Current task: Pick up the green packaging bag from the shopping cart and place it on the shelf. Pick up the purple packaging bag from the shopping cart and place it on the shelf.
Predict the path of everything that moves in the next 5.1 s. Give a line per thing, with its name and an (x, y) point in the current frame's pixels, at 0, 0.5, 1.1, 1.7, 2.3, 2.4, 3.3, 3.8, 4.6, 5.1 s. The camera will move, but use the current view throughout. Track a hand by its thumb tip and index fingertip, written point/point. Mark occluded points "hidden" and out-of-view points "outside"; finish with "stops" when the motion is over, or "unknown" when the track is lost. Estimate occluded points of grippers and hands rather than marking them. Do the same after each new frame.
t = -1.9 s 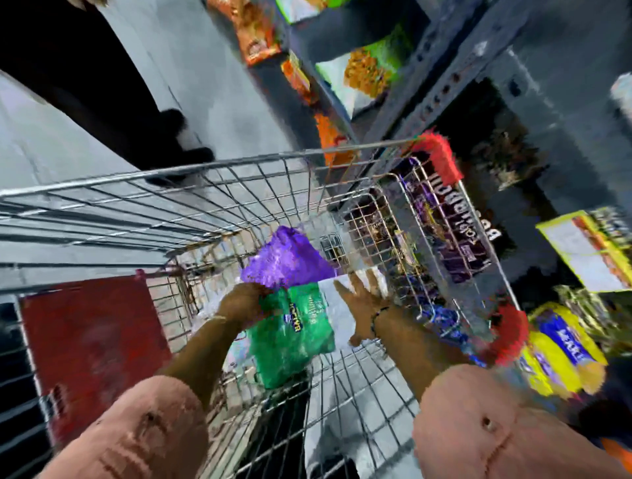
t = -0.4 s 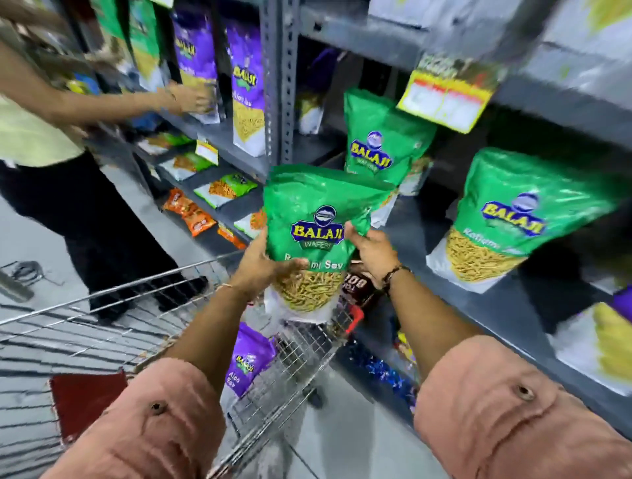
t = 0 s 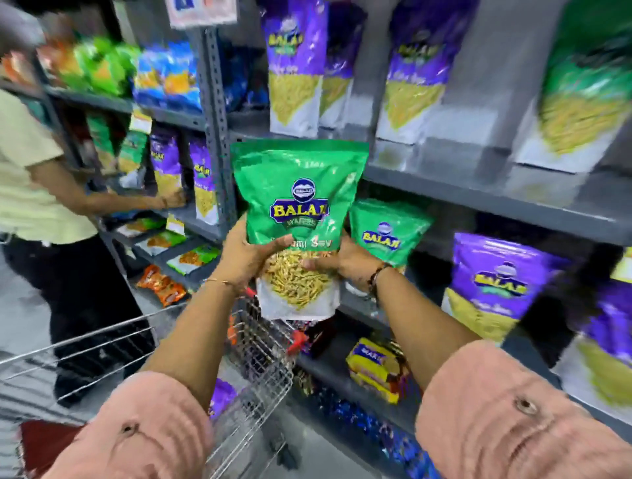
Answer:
green Balaji Ratlami Sev bag: (298, 227) (584, 77) outside outside outside stops
purple Balaji Aloo Sev bag: (219, 399) hidden hidden hidden hidden hidden (194, 428) (201, 433) (230, 301) (329, 239)
left hand: (296, 247)/(282, 221) (544, 163)/(546, 103) (624, 144)/(598, 100) (630, 162)/(593, 127) (495, 125)/(461, 110) (423, 148)/(397, 134) (147, 416)/(132, 410) (164, 444)/(149, 443) (211, 329)/(205, 314) (291, 247)/(294, 221)
right hand: (305, 267)/(307, 238) (563, 143)/(574, 115) (624, 132)/outside (617, 142)/outside (536, 103)/(575, 66) (444, 141)/(465, 111) (181, 420)/(196, 417) unknown

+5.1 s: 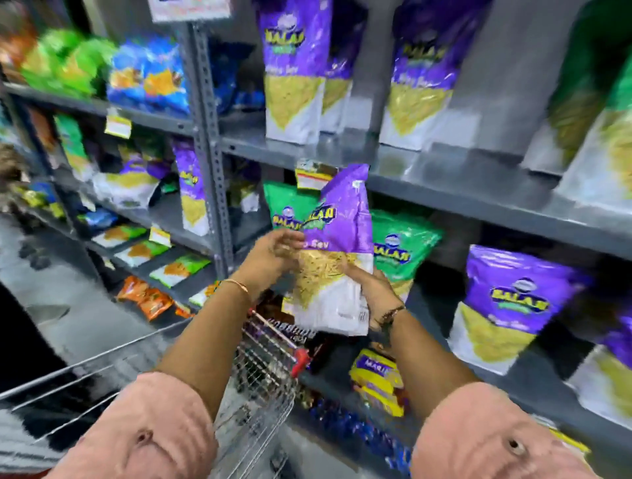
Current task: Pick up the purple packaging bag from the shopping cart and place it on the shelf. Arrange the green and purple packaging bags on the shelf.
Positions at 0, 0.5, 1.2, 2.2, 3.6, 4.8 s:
green Balaji Ratlami Sev bag: (607, 148) (607, 148) (607, 148) (607, 148) (607, 148) outside
purple Balaji Aloo Sev bag: (334, 252) (397, 145) (410, 52) (415, 74) (406, 74) (414, 72)
left hand: (301, 269)/(303, 240) (383, 165)/(387, 157) (411, 70)/(392, 49) (393, 137)/(396, 107) outside (614, 191)/(590, 150)
right hand: (334, 264)/(335, 267) (413, 176)/(411, 164) (434, 54)/(430, 60) outside (390, 142)/(402, 119) outside

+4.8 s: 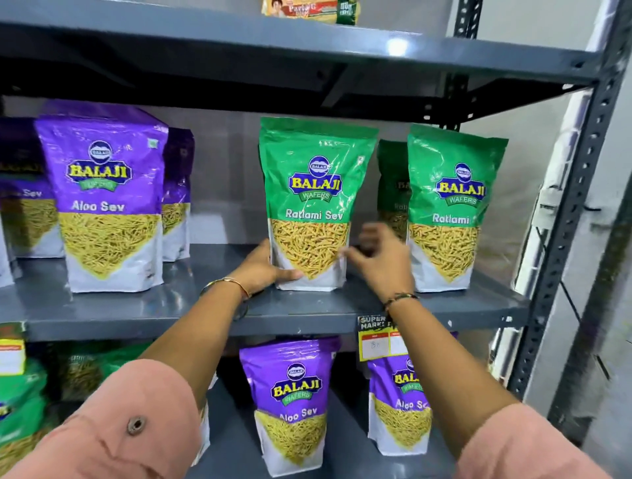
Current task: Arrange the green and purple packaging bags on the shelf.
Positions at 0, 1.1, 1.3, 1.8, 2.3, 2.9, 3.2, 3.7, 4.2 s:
purple Balaji Aloo Sev bag: (5, 252) (5, 252) (5, 252) (5, 252) (5, 252) outside outside outside outside
left hand: (309, 280)/(293, 246) (303, 273)/(286, 239) (309, 274)/(292, 243) (295, 258)/(258, 221) (13, 259)/outside outside outside outside outside
right hand: (337, 251)/(363, 229) (402, 271)/(470, 239) (405, 272)/(471, 238) (381, 210)/(469, 199) (108, 261)/(192, 214) (61, 267)/(156, 223) (60, 266)/(153, 222) stops

